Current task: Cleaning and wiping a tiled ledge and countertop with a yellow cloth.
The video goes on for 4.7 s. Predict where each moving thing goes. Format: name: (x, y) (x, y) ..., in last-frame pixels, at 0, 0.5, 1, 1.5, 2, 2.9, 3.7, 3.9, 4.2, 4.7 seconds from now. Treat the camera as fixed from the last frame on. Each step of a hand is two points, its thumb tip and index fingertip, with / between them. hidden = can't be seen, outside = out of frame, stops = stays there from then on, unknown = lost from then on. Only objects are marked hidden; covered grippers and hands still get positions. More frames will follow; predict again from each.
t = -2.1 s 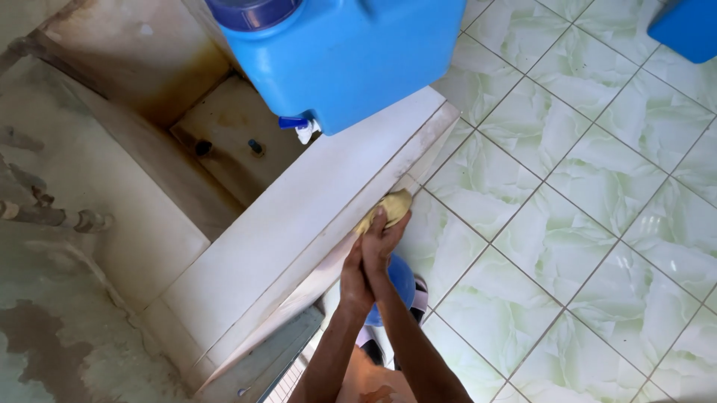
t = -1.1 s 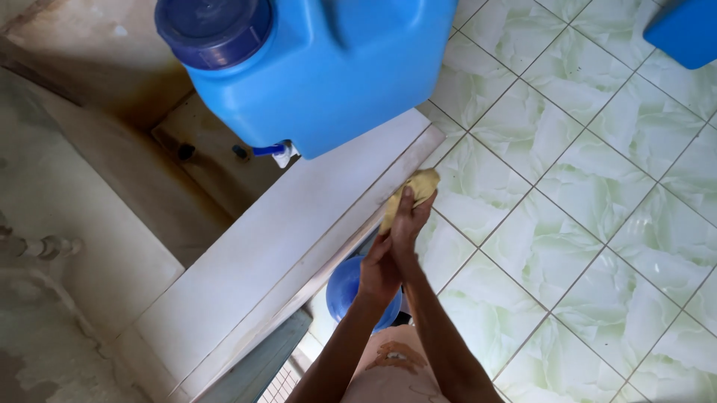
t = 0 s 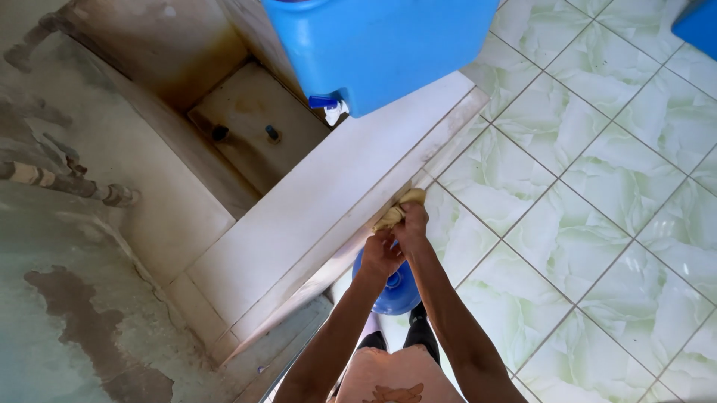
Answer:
yellow cloth: (395, 210) (428, 196) (387, 215) (448, 164) (451, 168) (413, 187) (283, 316) (269, 339) (309, 327) (328, 264)
left hand: (388, 230)/(394, 226) (403, 224)/(410, 222) (377, 225)/(379, 225) (432, 183)/(432, 179) (434, 174)/(433, 174) (396, 218)/(409, 211) (283, 343)/(286, 325) (291, 339)/(292, 335) (338, 350)/(342, 333) (356, 321)/(359, 306)
right hand: (405, 204)/(404, 197) (445, 195)/(435, 184) (398, 206)/(399, 198) (462, 161)/(449, 156) (455, 153)/(453, 149) (408, 192)/(418, 169) (266, 345)/(266, 330) (257, 361)/(252, 345) (313, 342)/(308, 320) (308, 297)/(310, 283)

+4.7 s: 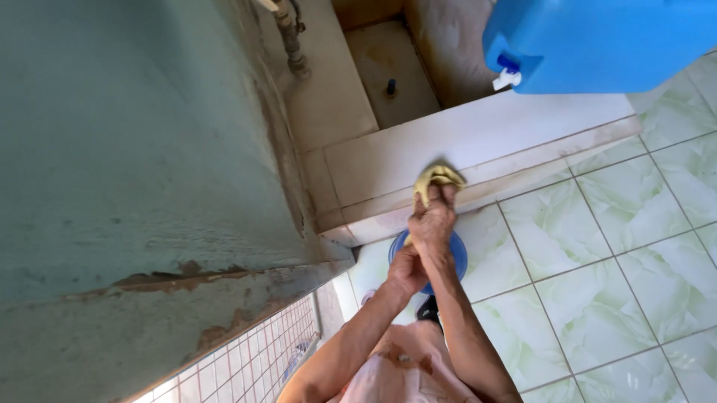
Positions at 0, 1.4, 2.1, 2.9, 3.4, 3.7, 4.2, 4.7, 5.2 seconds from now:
yellow cloth: (437, 181) (450, 202) (389, 146) (309, 71) (307, 62) (326, 87) (340, 150) (368, 135) (476, 86)
left hand: (426, 242)/(431, 233) (402, 207)/(407, 197) (394, 181)/(368, 161) (319, 81)/(298, 68) (319, 85)/(300, 72) (334, 125)/(315, 111) (352, 185)/(345, 183) (394, 163)/(382, 144) (457, 121)/(454, 114)
right hand: (416, 195)/(425, 184) (497, 198)/(483, 178) (405, 165)/(407, 119) (325, 76)/(310, 69) (326, 88)/(310, 73) (343, 109)/(330, 99) (372, 163)/(351, 159) (400, 162)/(390, 142) (464, 125)/(472, 95)

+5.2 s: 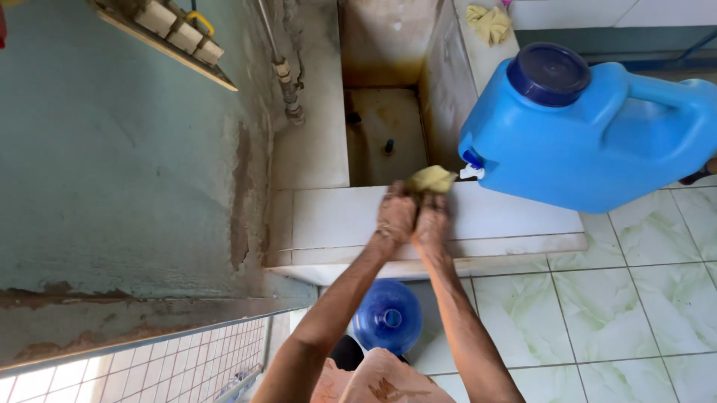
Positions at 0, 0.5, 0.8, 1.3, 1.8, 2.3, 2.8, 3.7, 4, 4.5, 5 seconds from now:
yellow cloth: (430, 182) (337, 190) (476, 211) (545, 226) (412, 239) (331, 273) (554, 316) (586, 226) (590, 227) (629, 242) (615, 268)
left hand: (408, 209)/(408, 201) (341, 226)/(340, 213) (465, 251)/(469, 237) (532, 248)/(535, 237) (391, 267)/(392, 251) (326, 297)/(325, 285) (550, 335)/(547, 315) (589, 253)/(572, 233) (617, 235)/(586, 226) (650, 251)/(629, 249) (605, 248)/(589, 271)
right hand: (413, 214)/(424, 190) (349, 225)/(345, 206) (484, 247)/(485, 229) (545, 251)/(564, 236) (403, 262)/(402, 258) (353, 301)/(343, 285) (574, 328)/(571, 307) (610, 249)/(603, 231) (638, 250)/(621, 213) outside (682, 268)/(658, 262)

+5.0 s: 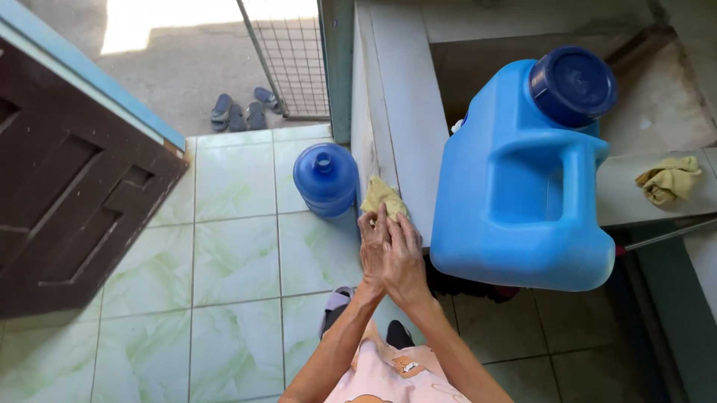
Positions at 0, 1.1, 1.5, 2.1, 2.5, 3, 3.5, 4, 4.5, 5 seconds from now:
yellow cloth: (382, 201) (386, 156) (387, 228) (384, 146) (379, 95) (372, 119) (367, 54) outside (364, 40) (377, 176)
left hand: (402, 231)/(378, 201) (402, 179)/(388, 160) (405, 249)/(386, 226) (398, 160)/(383, 150) (390, 103)/(376, 96) (380, 129)/(367, 120) (372, 61)/(361, 57) (364, 4)/outside (369, 59)/(363, 50) (377, 197)/(373, 179)
right hand: (386, 248)/(391, 220) (392, 175)/(392, 162) (391, 266)/(392, 245) (382, 174)/(387, 156) (371, 112)/(375, 100) (378, 130)/(377, 122) (369, 75)/(369, 60) (359, 8)/outside (359, 51)/(364, 44) (372, 202)/(374, 193)

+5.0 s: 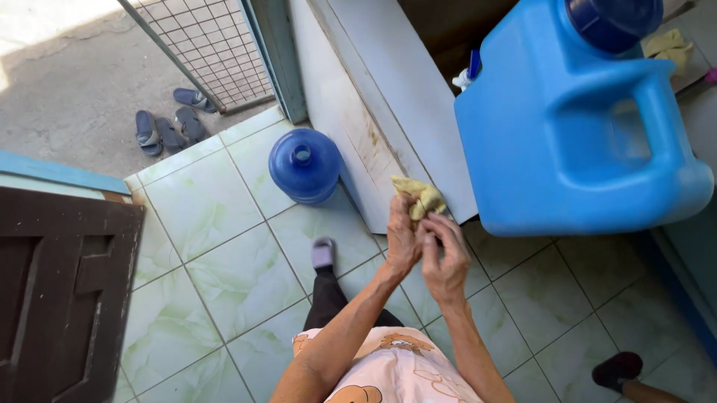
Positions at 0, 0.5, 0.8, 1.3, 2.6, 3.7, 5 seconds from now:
yellow cloth: (419, 197) (460, 276) (480, 269) (476, 262) (508, 307) hidden (467, 154)
blue water jerrycan with tap and dark cap: (577, 123) (577, 123) (577, 123) (577, 123) (577, 123) (562, 159) (451, 84)
left hand: (423, 216)/(412, 199) (466, 302)/(466, 278) (468, 285)/(478, 269) (491, 269)/(494, 255) (508, 299)/(517, 276) outside (506, 36)/outside
right hand: (430, 234)/(427, 221) (461, 284)/(471, 272) (500, 276)/(495, 261) (478, 264)/(479, 256) (524, 317)/(531, 304) (650, 220)/(610, 193) (467, 147)/(477, 130)

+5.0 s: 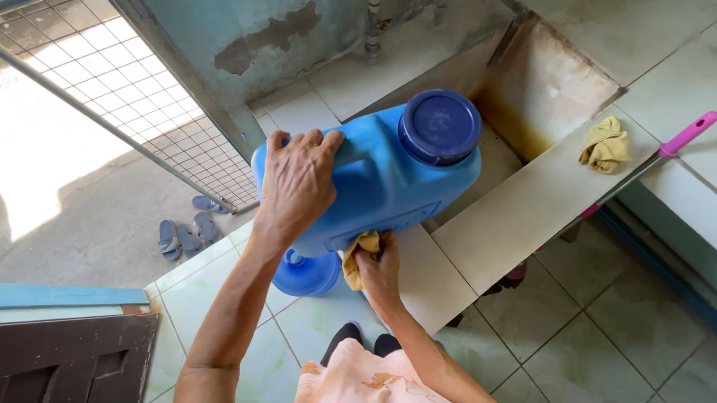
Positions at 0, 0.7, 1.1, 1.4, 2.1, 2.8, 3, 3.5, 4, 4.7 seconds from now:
yellow cloth: (360, 256) (407, 211) (377, 181) (345, 155) (339, 154) (454, 223) (518, 266) (483, 306) (461, 306) (460, 279)
blue water jerrycan with tap and dark cap: (364, 179) (339, 158) (320, 121) (299, 88) (284, 80) (299, 98) stops
left hand: (325, 174)/(338, 142) (289, 120)/(315, 93) (272, 65)/(293, 35) (253, 24)/outside outside (307, 83)/(335, 50) (431, 230)/(443, 221) (451, 331)/(451, 322) (437, 327)/(441, 325) (444, 289)/(443, 284)
right hand: (357, 250)/(366, 232) (404, 196)/(419, 170) (379, 173)/(408, 146) (346, 151)/(375, 127) (342, 150)/(367, 125) (484, 223)/(477, 206) (539, 272)/(548, 257) (476, 315)/(482, 308) (471, 303)/(475, 298) (471, 268)/(466, 264)

